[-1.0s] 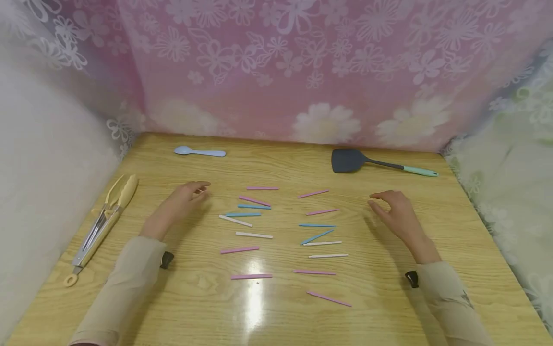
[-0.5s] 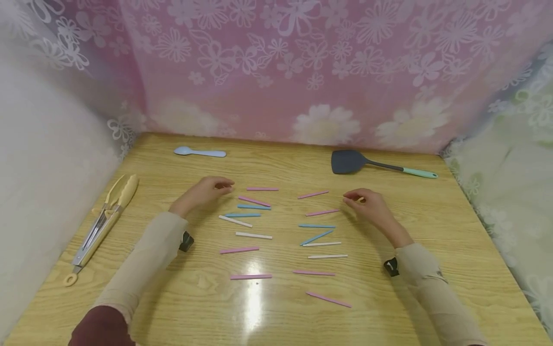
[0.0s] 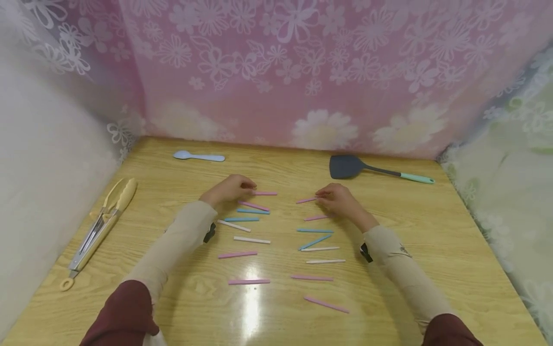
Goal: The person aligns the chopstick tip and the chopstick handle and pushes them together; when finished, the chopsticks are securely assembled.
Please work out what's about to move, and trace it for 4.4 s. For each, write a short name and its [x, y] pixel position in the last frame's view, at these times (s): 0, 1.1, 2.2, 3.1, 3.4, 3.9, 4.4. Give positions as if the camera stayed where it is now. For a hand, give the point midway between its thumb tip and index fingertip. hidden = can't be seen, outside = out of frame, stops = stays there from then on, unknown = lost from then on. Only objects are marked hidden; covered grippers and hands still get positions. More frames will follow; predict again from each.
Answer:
pink chopstick tip: [310, 200] [306, 196] [298, 198] [297, 198] [297, 197] [296, 193] [296, 192]
left hand: [262, 190] [272, 195] [274, 197] [274, 195] [274, 195] [273, 191] [269, 189]
right hand: [322, 198] [314, 198] [307, 199] [305, 199] [304, 199] [304, 194] [308, 192]

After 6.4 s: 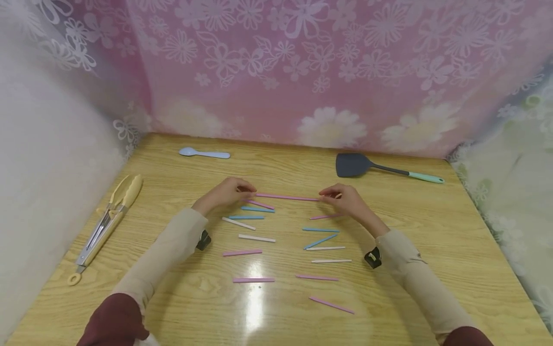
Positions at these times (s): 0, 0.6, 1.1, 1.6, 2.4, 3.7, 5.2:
pink chopstick handle: [260, 205] [260, 205] [259, 205] [266, 198] [276, 203] [278, 205] [274, 195]
pink chopstick tip: [325, 217] [321, 217] [323, 215] [319, 209] [304, 205] [302, 207] [304, 199]
left hand: [261, 193] [262, 201] [262, 202] [268, 198] [277, 202] [282, 206] [272, 195]
right hand: [325, 197] [327, 214] [327, 216] [323, 208] [312, 206] [309, 210] [314, 201]

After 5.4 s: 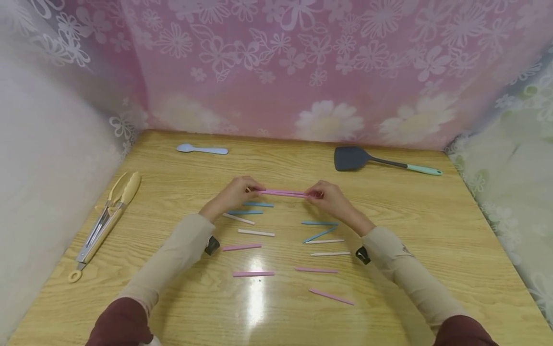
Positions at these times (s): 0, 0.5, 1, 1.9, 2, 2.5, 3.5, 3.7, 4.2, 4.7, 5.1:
blue chopstick handle: [258, 205] [258, 205] [258, 205] [258, 205] [258, 205] [258, 205] [259, 205] [259, 205] [273, 205] [276, 206] [276, 208]
blue chopstick tip: [320, 224] [320, 224] [320, 224] [320, 224] [320, 224] [320, 224] [316, 223] [315, 222] [307, 211] [302, 209] [299, 208]
left hand: [269, 193] [270, 196] [269, 196] [259, 191] [258, 193] [258, 199] [263, 205] [264, 205] [275, 207] stops
right hand: [311, 198] [310, 200] [309, 200] [314, 198] [317, 199] [322, 214] [322, 223] [322, 223] [313, 212] [310, 211] [310, 209]

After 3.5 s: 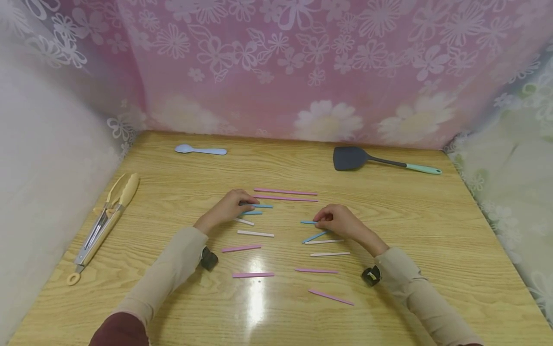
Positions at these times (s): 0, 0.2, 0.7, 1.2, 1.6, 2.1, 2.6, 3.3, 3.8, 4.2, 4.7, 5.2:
blue chopstick handle: [257, 206] [258, 206] [272, 205] [275, 207] [275, 208] [274, 205] [275, 204] [275, 206] [277, 205] [277, 206] [275, 206] [269, 203]
blue chopstick tip: [315, 223] [315, 222] [306, 212] [301, 209] stops
left hand: [262, 206] [263, 205] [274, 207] [277, 207] [277, 208] [276, 205] [277, 204] [278, 207] [279, 207] [280, 208] [279, 207] [269, 203]
right hand: [321, 224] [321, 223] [312, 212] [309, 211] [309, 210] [307, 207] [308, 207] [307, 209] [307, 209] [307, 210] [309, 208] [311, 207]

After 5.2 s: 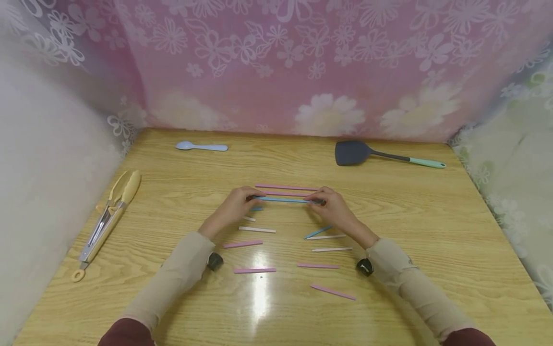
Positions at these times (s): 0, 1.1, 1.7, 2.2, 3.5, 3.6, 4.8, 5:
blue chopstick handle: [257, 210] [257, 210] [257, 210] [257, 210] [250, 210] [250, 209] [274, 210] [273, 210]
blue chopstick tip: [318, 233] [318, 233] [318, 233] [318, 233] [318, 230] [317, 228] [302, 210] [301, 211]
left hand: [270, 200] [269, 201] [268, 200] [256, 201] [257, 210] [258, 209] [279, 211] [279, 211]
right hand: [312, 203] [311, 203] [311, 203] [320, 207] [326, 229] [326, 228] [314, 212] [313, 212]

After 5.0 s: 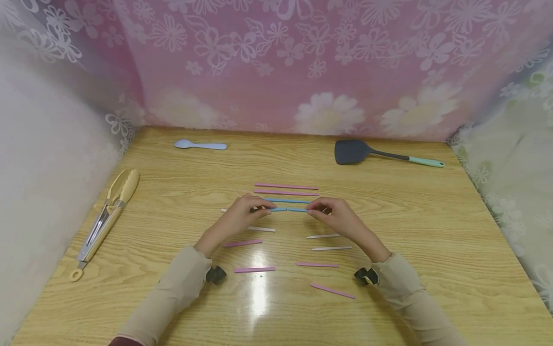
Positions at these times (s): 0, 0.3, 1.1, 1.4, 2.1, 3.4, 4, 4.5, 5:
left hand: [279, 211] [280, 212] [281, 213] [283, 213] [281, 213] [267, 207] [267, 208] [266, 207] [254, 208]

